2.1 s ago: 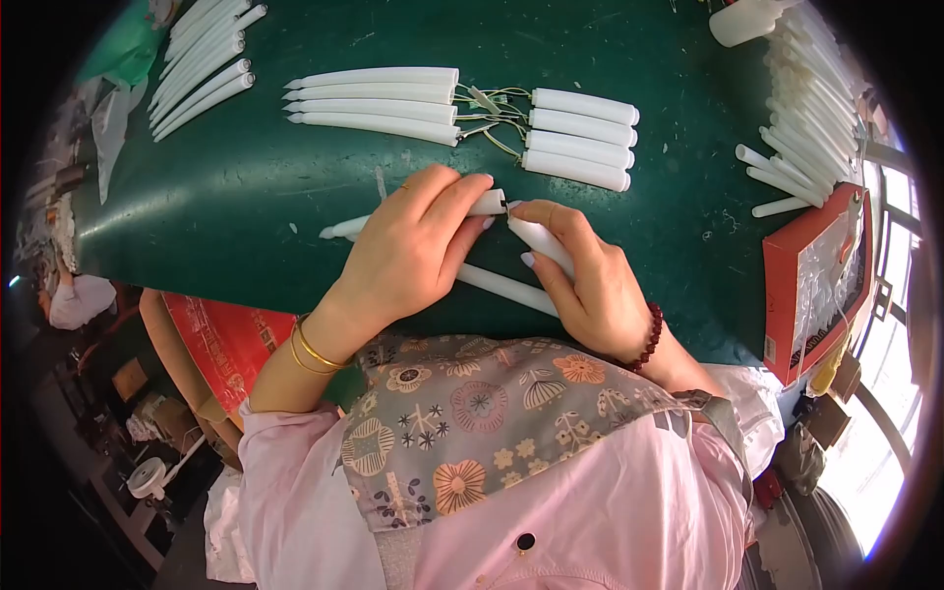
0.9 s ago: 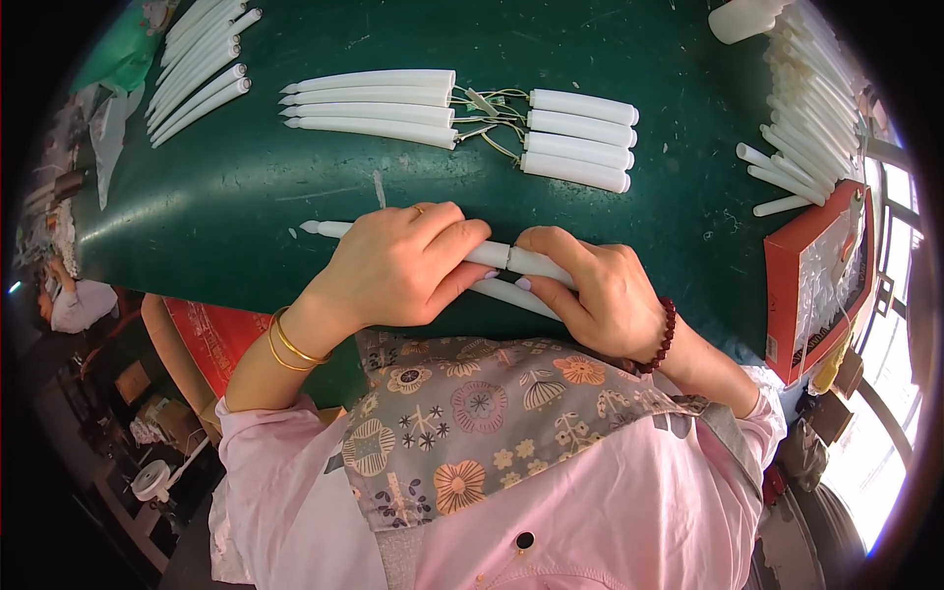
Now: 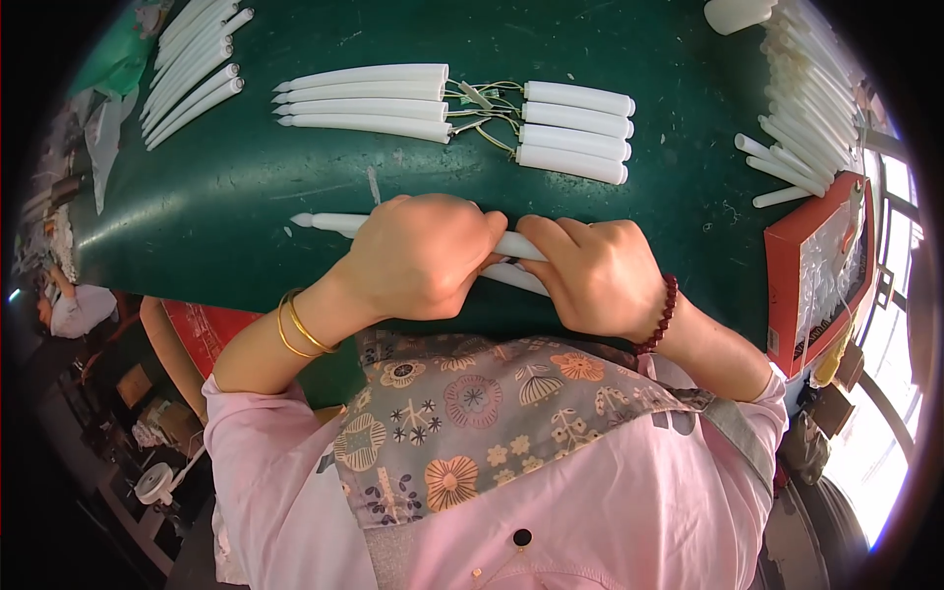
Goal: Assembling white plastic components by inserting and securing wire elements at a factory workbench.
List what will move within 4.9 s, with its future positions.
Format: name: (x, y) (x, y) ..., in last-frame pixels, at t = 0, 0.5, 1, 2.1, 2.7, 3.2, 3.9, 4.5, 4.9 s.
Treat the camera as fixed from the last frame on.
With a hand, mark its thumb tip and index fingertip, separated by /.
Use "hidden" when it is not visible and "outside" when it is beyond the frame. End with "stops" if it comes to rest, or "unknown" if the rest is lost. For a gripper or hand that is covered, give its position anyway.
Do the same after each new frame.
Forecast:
white LED taper candle: (472, 237) (477, 191) (465, 281) stops
white LED taper candle: (443, 133) (443, 133) (442, 152) (483, 195) (496, 233) (474, 209) (487, 168) (492, 219) (488, 205)
left hand: (477, 258)/(498, 221) (477, 211)/(468, 181) (435, 162)/(434, 130) (476, 210)/(495, 160) (486, 234)/(514, 205) (526, 242)/(465, 214) (515, 179)/(485, 165) (498, 244)/(502, 203) (473, 229)/(495, 189)
right hand: (532, 266)/(526, 234) (557, 215)/(557, 186) (553, 196)/(538, 160) (546, 216)/(550, 212) (534, 246)/(546, 243) (532, 236)/(514, 229) (552, 208)/(544, 154) (569, 255)/(533, 214) (556, 253)/(525, 200)

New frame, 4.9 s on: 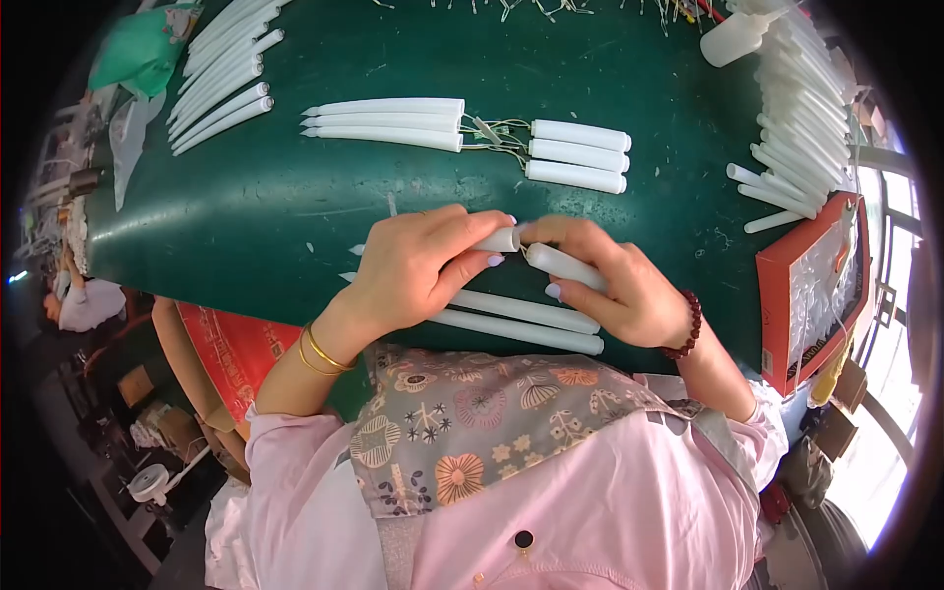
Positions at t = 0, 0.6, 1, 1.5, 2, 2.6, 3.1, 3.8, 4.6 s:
white LED taper candle: (499, 239) (494, 277) (488, 288) (493, 279) (471, 285) stops
white LED taper candle: (454, 142) (454, 142) (454, 142) (454, 142) (446, 179) (486, 218) (485, 220) (472, 247) (482, 237)
left hand: (485, 260)/(505, 224) (487, 294)/(518, 259) (490, 300)/(511, 273) (498, 288)/(512, 263) (468, 187)/(457, 167) (488, 217)/(505, 194) (479, 226)/(496, 196) (492, 252)/(457, 243) (491, 256)/(484, 219)
right hand: (559, 284)/(532, 236) (547, 303)/(539, 285) (538, 315)/(533, 283) (538, 304)/(529, 264) (565, 207)/(553, 177) (554, 222)/(536, 198) (542, 239)/(551, 235) (535, 280)/(503, 233) (537, 264)/(527, 235)

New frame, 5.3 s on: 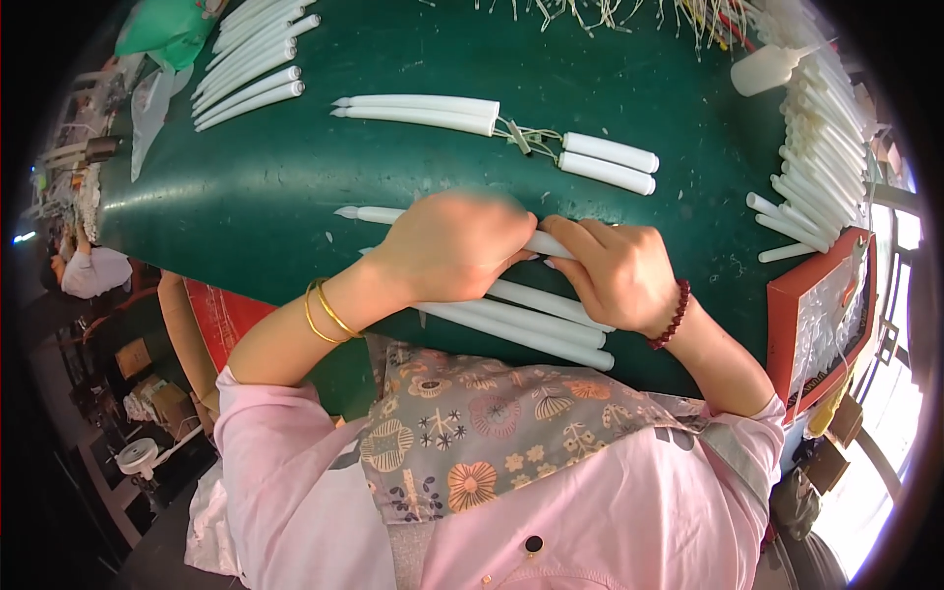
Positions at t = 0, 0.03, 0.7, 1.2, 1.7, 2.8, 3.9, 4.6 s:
white LED taper candle: (499, 235) (499, 234) (520, 248) (493, 242) stops
white LED taper candle: (485, 125) (485, 125) (485, 125) (468, 133) (479, 147) (516, 150) (495, 165) (495, 165)
green tissue pack: hidden hidden hidden hidden hidden (275, 199) (214, 138) (216, 190)
left hand: (508, 259)/(520, 228) (511, 258)/(524, 228) (521, 272)/(513, 246) (509, 159)/(503, 132) (526, 173)/(513, 150) (236, 189)/(224, 197) (205, 157)/(222, 145) (263, 178)/(276, 136)
right hand: (557, 267)/(551, 233) (558, 263)/(553, 230) (590, 262)/(589, 238) (603, 197)/(598, 162) (603, 213)/(592, 179) (604, 205)/(587, 177) (369, 144)/(343, 63) unknown

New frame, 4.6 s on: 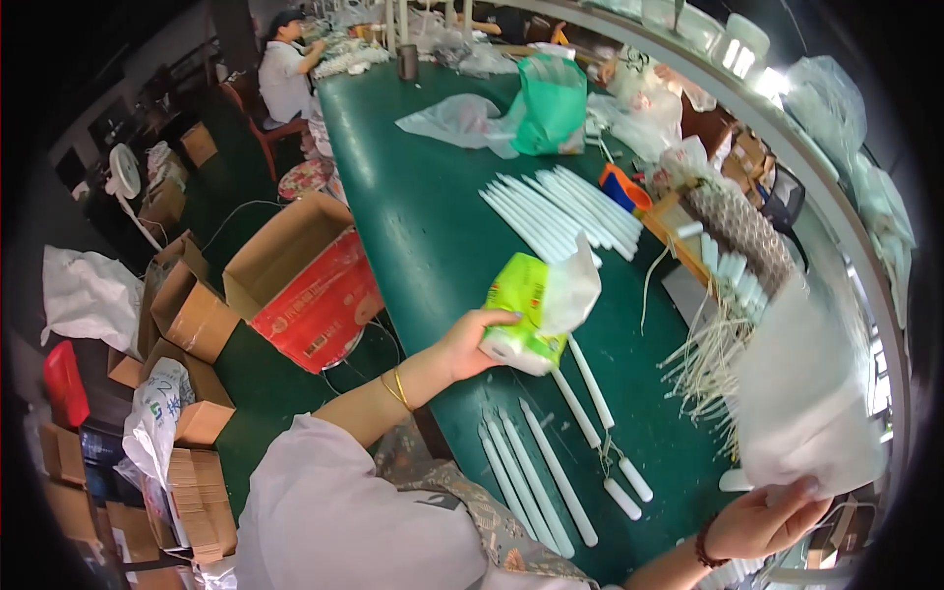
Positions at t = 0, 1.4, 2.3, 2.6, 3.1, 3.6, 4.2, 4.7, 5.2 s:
green tissue pack: (531, 313) (510, 207) (464, 175) (439, 180) (394, 430) (357, 69) (348, 69) stops
white tissue sheet: (804, 395) (684, 482) (725, 492) stops
left hand: (520, 320)/(537, 305) (582, 369)/(599, 368) (474, 217)/(467, 197) (433, 202)/(429, 200) (339, 392)/(342, 401) (334, 63)/(309, 36) (362, 115)/(345, 84) (570, 291)/(579, 282) (578, 438)/(596, 427)
right hand: (818, 490)/(827, 468) (719, 475)/(725, 462) (691, 500)/(696, 487) (676, 488)/(679, 478) (676, 478)/(679, 470) (672, 492)/(676, 484) (667, 487)/(671, 479) (655, 509)/(655, 502) (610, 500)/(621, 482)

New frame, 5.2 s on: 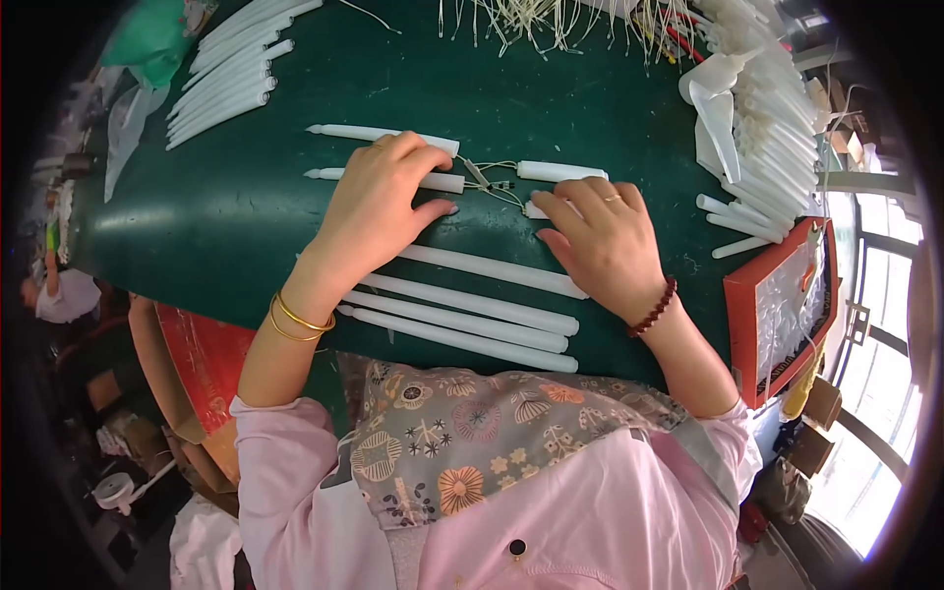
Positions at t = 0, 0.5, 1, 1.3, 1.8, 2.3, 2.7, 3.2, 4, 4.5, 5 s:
white LED taper candle: (454, 183) (457, 223) (479, 228) (492, 240) (473, 245) (492, 218) (486, 206) (482, 215) (484, 250) (479, 246) (490, 263)
left hand: (440, 202)/(443, 173) (488, 228)/(485, 200) (471, 240)/(494, 201) (481, 259)/(505, 221) (479, 245)/(462, 235) (488, 237)/(502, 203) (478, 222)/(497, 185) (478, 233)/(489, 195) (477, 269)/(492, 230) (467, 267)/(480, 231) (492, 279)/(499, 247)
right hand: (560, 228)/(545, 201) (528, 243)/(525, 199) (535, 247)/(538, 243) (531, 258)/(536, 259) (535, 268)/(516, 216) (538, 249)/(533, 205) (538, 251)/(529, 217) (542, 252)/(517, 220) (532, 271)/(529, 247) (527, 273)/(532, 246) (535, 287)/(540, 259)

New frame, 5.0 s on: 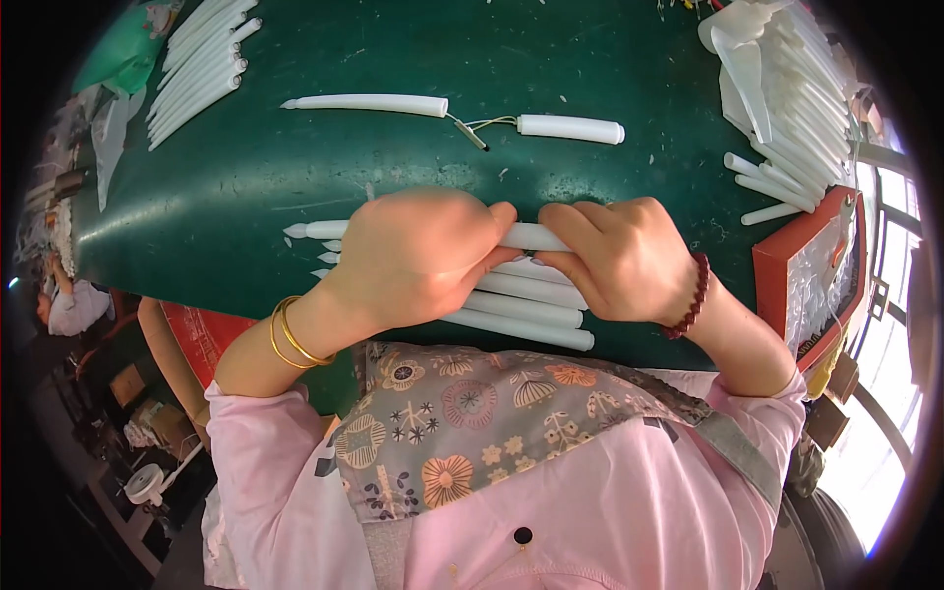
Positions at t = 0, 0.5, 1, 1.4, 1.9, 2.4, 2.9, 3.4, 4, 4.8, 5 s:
white LED taper candle: (494, 235) (504, 213) (477, 205) stops
white LED taper candle: (441, 108) (441, 108) (435, 114) (467, 150) (458, 155) (490, 176) (454, 173) (463, 147) (474, 176) (471, 214) (481, 218)
left hand: (498, 251)/(503, 215) (500, 232)/(500, 201) (450, 127)/(450, 93) (490, 170)/(496, 141) (473, 171)/(491, 138) (486, 195)/(498, 155) (490, 184)/(431, 176) (468, 163)/(467, 130) (457, 196)/(468, 158) (468, 227)/(495, 193) (475, 227)/(499, 198)
right hand: (547, 259)/(552, 227) (540, 240)/(537, 198) (556, 135)/(540, 109) (530, 179)/(528, 134) (532, 165)/(534, 151) (522, 183)/(523, 170) (526, 225)/(488, 159) (521, 182)/(495, 125) (543, 214)/(508, 177) (544, 233)/(526, 193) (545, 234)/(527, 195)

